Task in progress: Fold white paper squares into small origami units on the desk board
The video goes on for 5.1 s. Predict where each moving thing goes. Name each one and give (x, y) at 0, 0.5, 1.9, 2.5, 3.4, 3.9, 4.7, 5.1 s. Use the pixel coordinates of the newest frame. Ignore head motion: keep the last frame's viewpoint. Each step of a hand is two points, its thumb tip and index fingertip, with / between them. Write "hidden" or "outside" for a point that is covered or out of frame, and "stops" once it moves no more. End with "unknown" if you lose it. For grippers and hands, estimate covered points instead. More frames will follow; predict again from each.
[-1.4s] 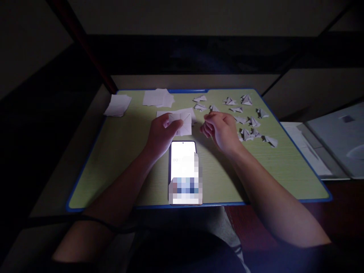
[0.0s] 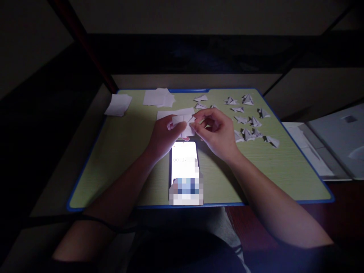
left hand: (187, 125)/(185, 127) (189, 127)/(186, 130) (186, 129)/(186, 133) (187, 130)/(186, 135) (185, 129)/(183, 134) (186, 130)/(182, 136) (186, 127)/(184, 132) (185, 128)/(184, 133)

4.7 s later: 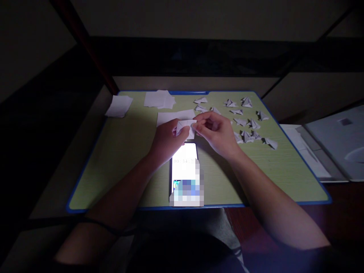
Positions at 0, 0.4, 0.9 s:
right hand: (189, 126)/(195, 121) (188, 129)/(195, 128) (190, 130)/(196, 134)

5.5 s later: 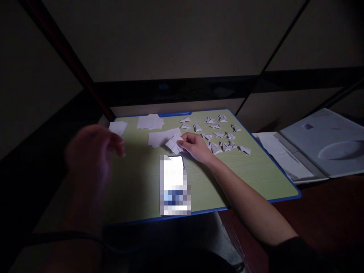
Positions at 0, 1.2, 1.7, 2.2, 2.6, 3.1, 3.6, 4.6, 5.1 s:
partly folded white paper square: (175, 143) (173, 148) (172, 150) (171, 146) (170, 146) (171, 146) (172, 149) (171, 146) (172, 146)
left hand: (118, 129)/(123, 135) (172, 141)/(172, 146) (172, 141)/(170, 149) (175, 146)/(174, 148) stops
right hand: (177, 142)/(182, 145) (176, 144)/(174, 140) (174, 146)/(177, 144) (175, 143)/(178, 143) (179, 146)/(177, 145) (178, 146)/(178, 145) (179, 146)/(177, 144) (176, 143)/(175, 144) (177, 140)/(178, 142)

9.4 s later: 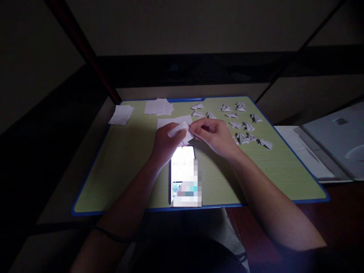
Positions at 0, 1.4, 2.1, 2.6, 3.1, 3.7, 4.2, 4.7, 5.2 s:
left hand: (186, 132)/(183, 136) (189, 133)/(187, 143) (187, 136)/(187, 143) (185, 133)/(185, 141) (185, 133)/(185, 142) (186, 134)/(187, 138) stops
right hand: (189, 129)/(189, 131) (192, 130)/(192, 132) (194, 132)/(193, 132) (195, 129)/(192, 129) (190, 132)/(189, 133) (193, 129)/(194, 131) (187, 128)/(193, 134) (195, 123)/(195, 132) (190, 127)/(192, 133)

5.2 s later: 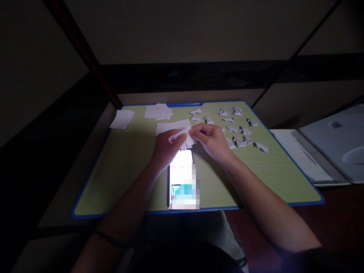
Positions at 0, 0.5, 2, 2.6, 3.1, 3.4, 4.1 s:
right hand: (188, 132)/(189, 137) (189, 133)/(187, 136) (188, 136)/(191, 137) (189, 136)/(182, 134) (189, 136)/(189, 135) (190, 137)/(190, 136) (189, 136)/(190, 138)

